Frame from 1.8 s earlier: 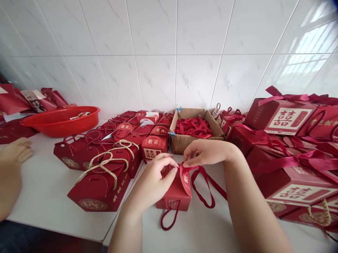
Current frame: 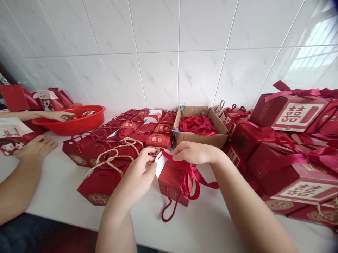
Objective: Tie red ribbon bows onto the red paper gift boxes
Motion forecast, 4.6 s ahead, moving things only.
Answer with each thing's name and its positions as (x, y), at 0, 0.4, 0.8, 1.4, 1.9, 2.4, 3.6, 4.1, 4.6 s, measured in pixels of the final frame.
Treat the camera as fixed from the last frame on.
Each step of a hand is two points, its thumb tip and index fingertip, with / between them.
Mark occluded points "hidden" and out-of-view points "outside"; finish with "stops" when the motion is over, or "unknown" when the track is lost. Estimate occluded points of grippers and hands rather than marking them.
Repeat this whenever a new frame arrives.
red satin ribbon: (190, 176) (190, 175) (190, 174) (190, 174) (191, 174) (191, 173) (191, 173) (173, 166) (158, 159)
left hand: (158, 160)/(157, 151) (158, 159)/(157, 151) (158, 160)/(159, 152) (157, 161)/(158, 152) (158, 161)/(159, 152) (159, 161)/(160, 152) (165, 162)/(165, 156) (138, 149)/(133, 134) (96, 158)/(86, 133)
right hand: (176, 161)/(185, 158) (175, 164)/(187, 161) (174, 161)/(185, 158) (175, 161)/(182, 161) (174, 161)/(183, 161) (173, 157)/(179, 160) (171, 158)/(180, 162) (187, 153)/(191, 155) (194, 186)/(208, 175)

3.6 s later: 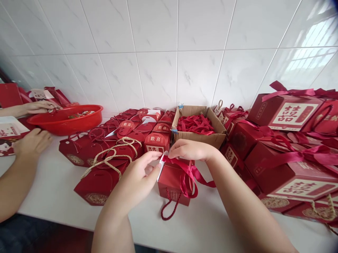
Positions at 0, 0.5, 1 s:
red satin ribbon: (189, 172) (171, 165) (155, 158)
left hand: (163, 162)/(163, 155) (135, 148)/(131, 132) (93, 157)/(82, 132)
right hand: (169, 157)/(178, 161) (185, 152)/(189, 154) (192, 185)/(206, 174)

